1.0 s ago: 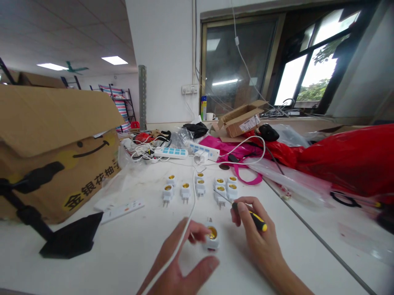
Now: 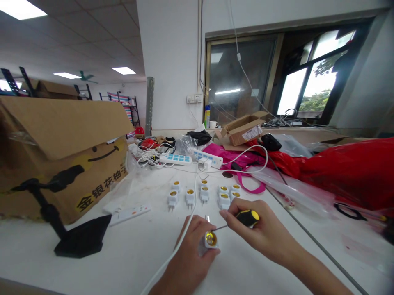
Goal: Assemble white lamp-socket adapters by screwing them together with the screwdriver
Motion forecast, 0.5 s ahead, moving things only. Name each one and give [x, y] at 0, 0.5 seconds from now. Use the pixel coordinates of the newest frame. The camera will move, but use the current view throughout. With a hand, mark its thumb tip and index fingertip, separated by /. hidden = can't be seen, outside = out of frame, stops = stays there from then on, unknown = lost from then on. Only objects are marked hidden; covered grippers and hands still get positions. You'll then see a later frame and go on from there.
black and yellow screwdriver: [241, 220] [227, 201]
white lamp-socket adapter: [211, 241] [214, 229]
left hand: [213, 252]/[218, 231] [222, 249]/[219, 223]
right hand: [220, 211]/[233, 227] [212, 200]/[220, 206]

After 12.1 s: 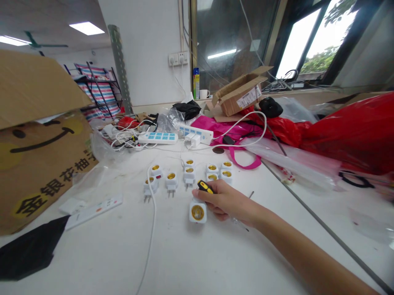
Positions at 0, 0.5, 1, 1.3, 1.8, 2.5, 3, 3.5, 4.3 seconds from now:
black and yellow screwdriver: [211, 192] [211, 191] [212, 187] [219, 177] [218, 176] [218, 188] [224, 200] [225, 216] [213, 215]
white lamp-socket adapter: [198, 212] [198, 212] [198, 212] [204, 190] [202, 185] [204, 182] [208, 193] [204, 210] [196, 226]
right hand: [188, 195]/[210, 198] [189, 195]/[212, 198] [190, 192]/[214, 195] [198, 177]/[217, 186] [200, 172]/[223, 186] [205, 169]/[222, 189] [208, 181]/[220, 196] [204, 196]/[217, 213] [186, 218]/[206, 227]

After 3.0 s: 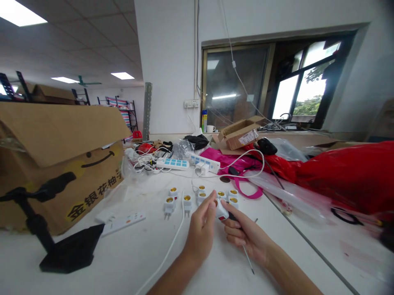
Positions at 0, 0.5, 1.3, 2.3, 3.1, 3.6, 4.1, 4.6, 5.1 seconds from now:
black and yellow screwdriver: [233, 218] [234, 232] [225, 231] [227, 229] [227, 227] [236, 227] [238, 226] [237, 230] [229, 229]
white lamp-socket adapter: [221, 211] [218, 226] [212, 239] [210, 235] [214, 230] [219, 225] [221, 223] [222, 230] [214, 233]
left hand: [215, 202]/[216, 192] [207, 227]/[210, 219] [205, 221]/[208, 215] [204, 224]/[208, 219] [202, 219]/[207, 217] [199, 222]/[208, 215] [201, 224]/[206, 213] [203, 232]/[205, 216] [191, 249]/[206, 223]
right hand: [220, 202]/[230, 216] [218, 214]/[228, 231] [204, 232]/[219, 242] [208, 231]/[220, 241] [208, 239]/[219, 227] [214, 223]/[228, 230] [219, 220]/[228, 233] [218, 224]/[229, 241] [213, 224]/[226, 241]

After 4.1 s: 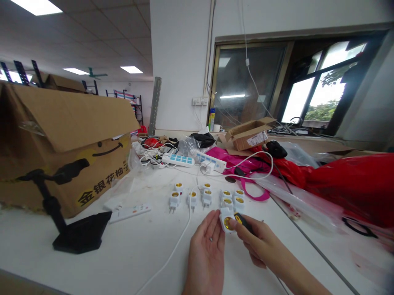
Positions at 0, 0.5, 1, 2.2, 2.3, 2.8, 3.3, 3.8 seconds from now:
black and yellow screwdriver: [245, 225] [244, 229] [235, 228] [228, 230] [229, 231] [249, 208] [216, 235] [213, 239]
white lamp-socket adapter: [228, 221] [228, 228] [219, 230] [217, 233] [218, 236] [219, 233] hidden hidden
left hand: [207, 219]/[213, 210] [209, 228]/[211, 213] [195, 243]/[211, 219] [192, 251]/[211, 226] [193, 251]/[212, 226] [193, 250]/[211, 226] [191, 246]/[204, 223] [200, 246]/[203, 224]
right hand: [227, 217]/[234, 232] [225, 221]/[235, 239] [219, 221]/[231, 239] [220, 237]/[224, 237] [219, 235]/[225, 238] [228, 203]/[233, 214] [219, 240]/[212, 243] [217, 240]/[210, 245]

